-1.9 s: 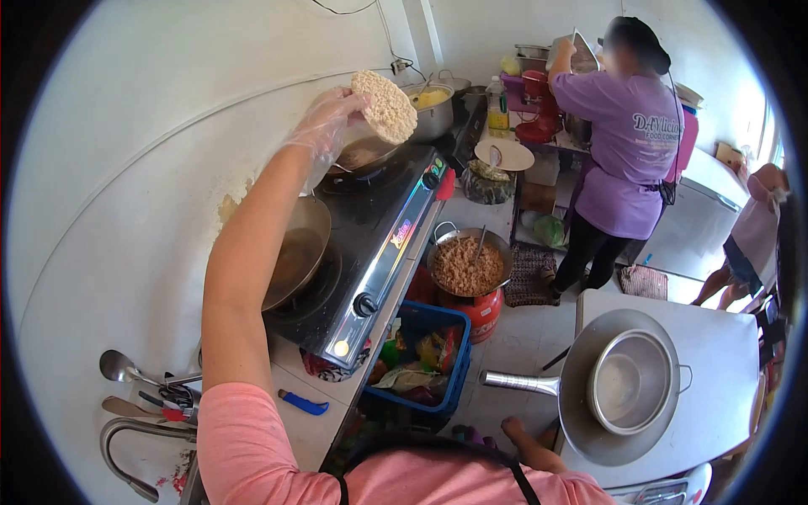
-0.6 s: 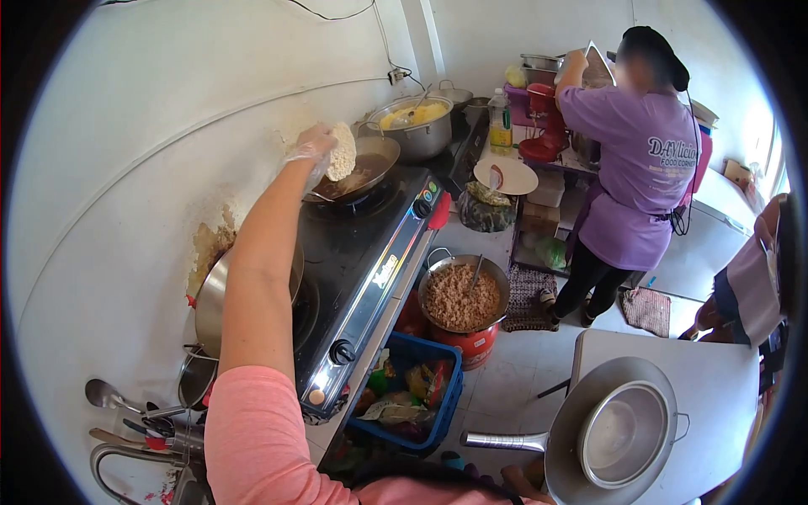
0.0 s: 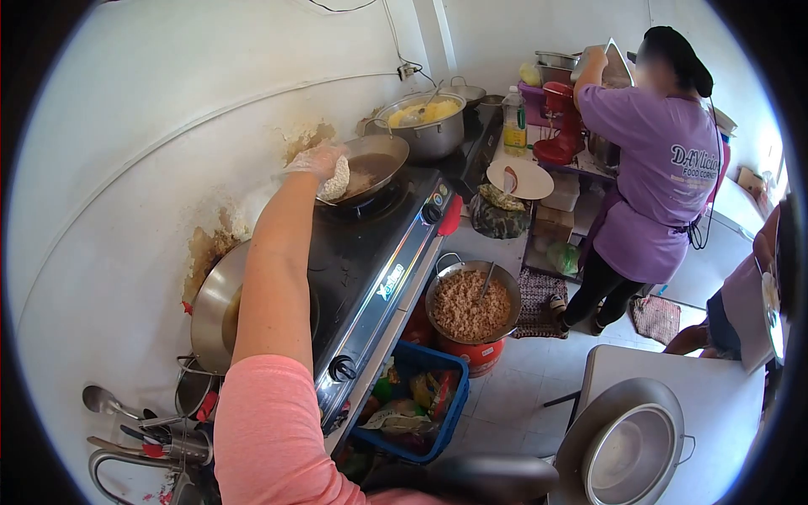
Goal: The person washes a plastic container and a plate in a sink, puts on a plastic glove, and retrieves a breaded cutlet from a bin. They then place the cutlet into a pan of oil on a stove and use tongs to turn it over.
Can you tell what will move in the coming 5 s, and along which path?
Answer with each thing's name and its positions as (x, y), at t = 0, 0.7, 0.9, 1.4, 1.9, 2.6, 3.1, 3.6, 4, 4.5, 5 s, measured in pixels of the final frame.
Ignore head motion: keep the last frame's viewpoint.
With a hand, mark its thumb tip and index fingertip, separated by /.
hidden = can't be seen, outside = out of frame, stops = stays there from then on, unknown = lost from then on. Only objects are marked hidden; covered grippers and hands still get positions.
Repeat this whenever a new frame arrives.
dirty white plate with spoon and fork: (773, 313) (773, 313) (773, 313) (773, 313) (761, 357) (754, 391) (538, 449) outside outside outside outside
left hand: (326, 164)/(341, 152) (318, 158)/(319, 155) (331, 124)/(329, 124) (716, 225)/(672, 196) outside outside outside outside unknown
right hand: (493, 465)/(489, 468) (493, 476)/(488, 479) (489, 483)/(483, 485) outside/(445, 504) unknown

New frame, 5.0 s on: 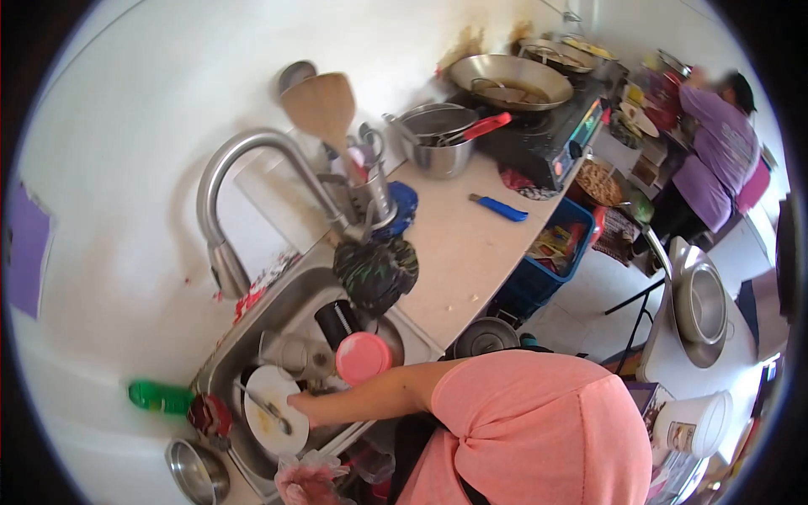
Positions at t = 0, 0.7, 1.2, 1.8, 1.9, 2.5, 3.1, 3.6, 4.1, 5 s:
left hand: (295, 497)/(304, 474) (454, 316)/(461, 307) (589, 236)/(592, 211) (597, 202)/(596, 192) (605, 202)/(603, 193) (589, 202)/(585, 203) (581, 204)/(579, 206) (579, 232)/(572, 238) (558, 195)/(570, 213) (531, 228)/(533, 231)
right hand: (284, 403)/(288, 403) (495, 310)/(473, 294) (586, 207)/(584, 202) (602, 204)/(597, 193) (606, 194)/(605, 189) (598, 204)/(594, 185) (600, 210)/(594, 181) (591, 220)/(589, 206) (597, 220)/(585, 195) (581, 247)/(579, 245)

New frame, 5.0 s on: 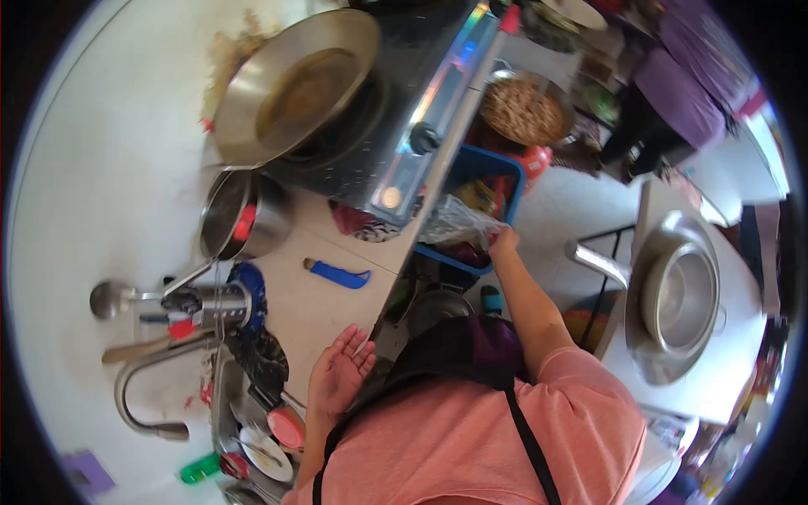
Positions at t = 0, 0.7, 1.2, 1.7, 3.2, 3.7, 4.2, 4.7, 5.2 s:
red-handled metal tongs: (242, 225) (242, 225) (242, 225) (241, 234) outside outside outside outside outside
left hand: (340, 342)/(356, 329) (198, 327)/(222, 297) (194, 325)/(199, 293) (208, 345)/(199, 311) (330, 327)/(306, 322) (356, 306)/(322, 303) (355, 305)/(330, 302) stops
right hand: (501, 227)/(498, 221) (473, 218)/(477, 216) (352, 312)/(333, 330) (234, 220)/(225, 233) outside outside outside outside outside

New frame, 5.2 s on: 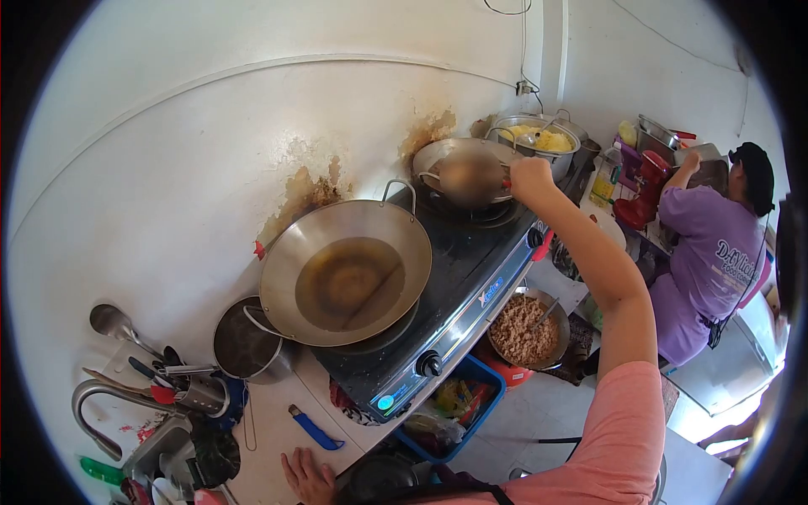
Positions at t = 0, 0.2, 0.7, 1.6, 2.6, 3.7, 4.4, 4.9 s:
red-handled metal tongs: (504, 182) (506, 185) (514, 185) (526, 175) (519, 175) (503, 170) (512, 180) (523, 172)
browned fried meat piece: hidden (487, 188) (492, 186) (488, 168) (495, 182) hidden (486, 184) (479, 169)
right hand: (518, 184)/(519, 178) (524, 184)/(524, 175) (535, 182)/(535, 172) (550, 179)/(562, 190) (541, 178)/(554, 175) (521, 172)/(540, 171) (525, 180)/(542, 188) (547, 176)/(558, 180)

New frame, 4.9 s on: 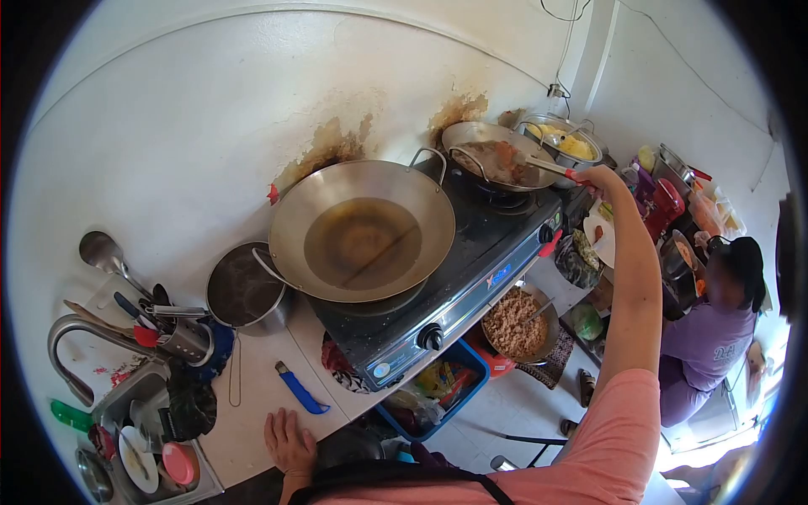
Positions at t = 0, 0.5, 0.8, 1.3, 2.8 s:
red-handled metal tongs: (552, 168) (559, 169) (553, 173) (553, 165) (530, 171)
browned fried meat piece: (509, 155) (517, 159) (518, 165) (528, 166) (520, 174)
right hand: (573, 177)/(582, 183) (580, 178)/(590, 188) (574, 182)/(586, 191) (572, 175)/(583, 182) (550, 181)/(551, 184)

